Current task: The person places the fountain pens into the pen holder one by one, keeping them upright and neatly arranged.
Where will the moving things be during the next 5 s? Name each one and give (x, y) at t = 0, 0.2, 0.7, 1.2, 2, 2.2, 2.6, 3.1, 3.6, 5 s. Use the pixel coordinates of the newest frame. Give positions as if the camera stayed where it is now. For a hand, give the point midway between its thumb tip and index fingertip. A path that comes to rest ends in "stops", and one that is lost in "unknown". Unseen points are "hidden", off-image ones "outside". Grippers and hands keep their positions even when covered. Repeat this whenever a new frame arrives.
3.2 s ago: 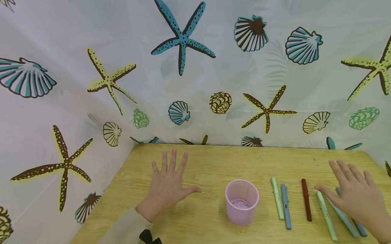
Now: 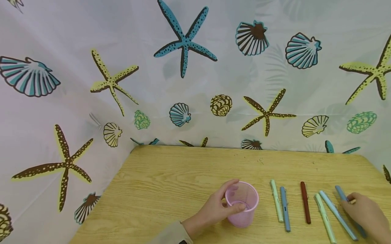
dark blue fountain pen: hidden (350, 207) (343, 199) (331, 194) (307, 185) (301, 183) (289, 181) (273, 173) (261, 176) (241, 193)

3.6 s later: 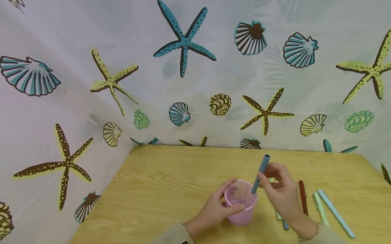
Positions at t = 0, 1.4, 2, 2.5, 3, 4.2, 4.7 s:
dark blue fountain pen: (260, 174) (240, 191) stops
right hand: (245, 166) (238, 180) (252, 178) (261, 177) (276, 174) (308, 179) (306, 191)

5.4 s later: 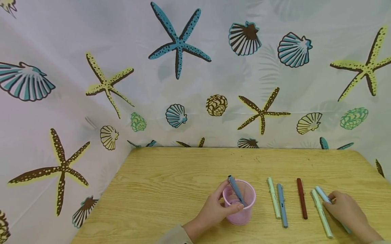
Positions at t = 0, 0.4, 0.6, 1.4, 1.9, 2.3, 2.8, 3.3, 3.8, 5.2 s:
light blue fountain pen: (332, 209) (334, 207) (334, 204) (324, 193) (313, 189) (305, 185) (293, 181) (274, 180) (263, 178) (241, 190)
right hand: (302, 193) (305, 191) (304, 187) (295, 178) (288, 174) (282, 173) (272, 171) (255, 171) (248, 168) (242, 181)

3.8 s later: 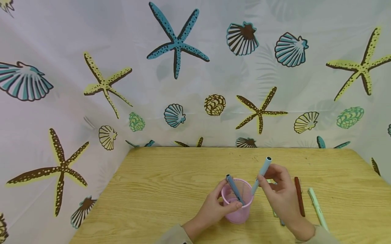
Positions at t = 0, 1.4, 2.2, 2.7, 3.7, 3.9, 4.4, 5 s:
light blue fountain pen: (260, 177) (239, 188) stops
right hand: (246, 167) (240, 180) (255, 181) (266, 181) (288, 185) (290, 189) (292, 194) (294, 190)

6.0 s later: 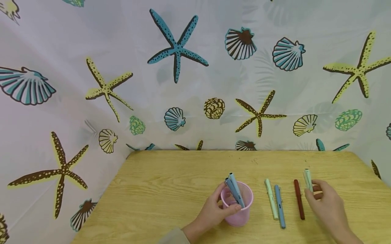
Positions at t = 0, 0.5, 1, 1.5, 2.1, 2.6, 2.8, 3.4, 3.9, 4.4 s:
light green fountain pen: (311, 192) (298, 187) (289, 182) (279, 177) (261, 175) (253, 180) (250, 184) (243, 195) stops
right hand: (285, 178) (275, 175) (269, 173) (260, 170) (245, 169) (236, 173) (234, 178) (234, 179) (241, 181) (248, 181)

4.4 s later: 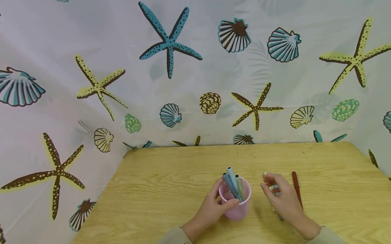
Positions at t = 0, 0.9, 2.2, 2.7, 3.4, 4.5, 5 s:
dark red fountain pen: (298, 190) hidden (295, 190) (295, 191) (296, 188) (289, 184) (281, 180)
right hand: (246, 176) (261, 173) (272, 179) (275, 182) (277, 180) (267, 173) (261, 170)

